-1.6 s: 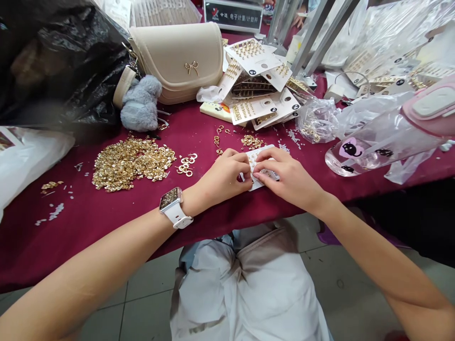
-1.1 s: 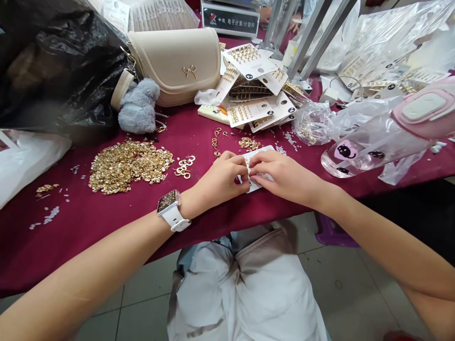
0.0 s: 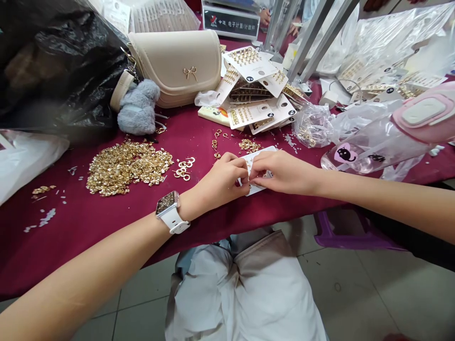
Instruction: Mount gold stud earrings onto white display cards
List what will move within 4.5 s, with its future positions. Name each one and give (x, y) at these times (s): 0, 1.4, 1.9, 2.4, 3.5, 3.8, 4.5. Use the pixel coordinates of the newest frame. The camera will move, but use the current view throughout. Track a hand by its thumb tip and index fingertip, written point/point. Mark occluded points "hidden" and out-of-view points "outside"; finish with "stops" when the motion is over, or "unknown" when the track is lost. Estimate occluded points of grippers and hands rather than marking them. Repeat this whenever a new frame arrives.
left hand: (247, 184)/(243, 191) (245, 183)/(244, 190) (245, 182)/(245, 189) (246, 184)/(246, 188) (246, 183)/(243, 189) (247, 183)/(243, 188) (246, 179)/(242, 177)
right hand: (254, 179)/(253, 185) (249, 176)/(254, 180) (254, 176)/(253, 182) (252, 177)/(252, 181) (256, 174)/(256, 180) (257, 172)/(253, 178) (266, 144)/(263, 145)

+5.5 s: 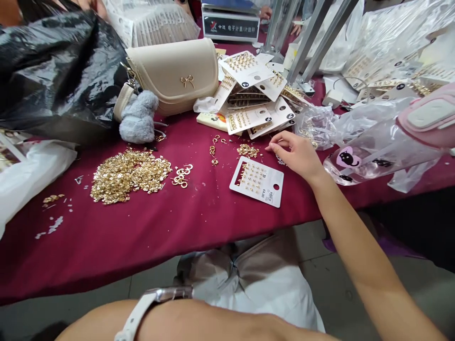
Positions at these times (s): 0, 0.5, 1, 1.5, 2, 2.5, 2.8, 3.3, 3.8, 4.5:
white earring display card: (257, 182) (257, 182) (257, 183) (257, 179) (260, 176) (259, 170) (251, 166) (247, 166) stops
right hand: (271, 147)/(270, 147) (287, 173)/(282, 167) (282, 187)/(280, 184) (276, 181)/(275, 181) unknown

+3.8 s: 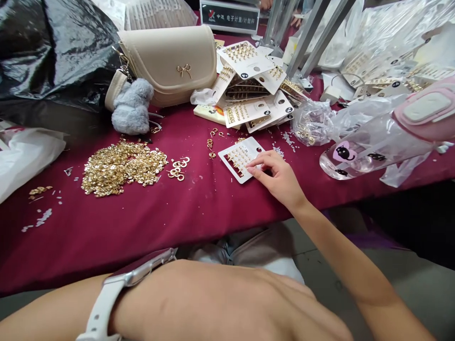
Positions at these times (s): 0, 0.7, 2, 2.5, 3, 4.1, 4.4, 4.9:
crumpled white tissue: (203, 97) (203, 97) hidden (206, 100) (211, 96) (202, 99) (186, 106) (186, 106)
white card filled with gold earrings: (223, 81) (223, 81) (223, 81) (224, 78) (237, 63) stops

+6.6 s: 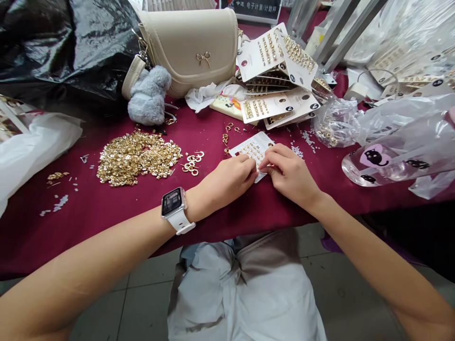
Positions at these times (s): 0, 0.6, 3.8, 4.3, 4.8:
white earring display card: (254, 156) (255, 157) (267, 159) stops
left hand: (255, 172)/(249, 176) (256, 173)/(248, 178) (245, 164)/(243, 163) (243, 157)/(241, 158) (243, 155)/(243, 153)

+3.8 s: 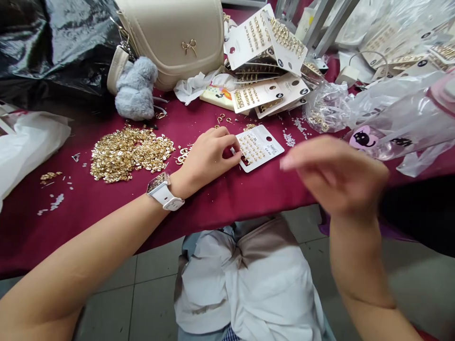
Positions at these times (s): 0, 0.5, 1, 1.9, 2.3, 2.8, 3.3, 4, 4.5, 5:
left hand: (238, 153)/(236, 153) (236, 147)/(234, 149) (236, 145)/(235, 144) (235, 146)/(236, 144) (235, 145)/(235, 146) stops

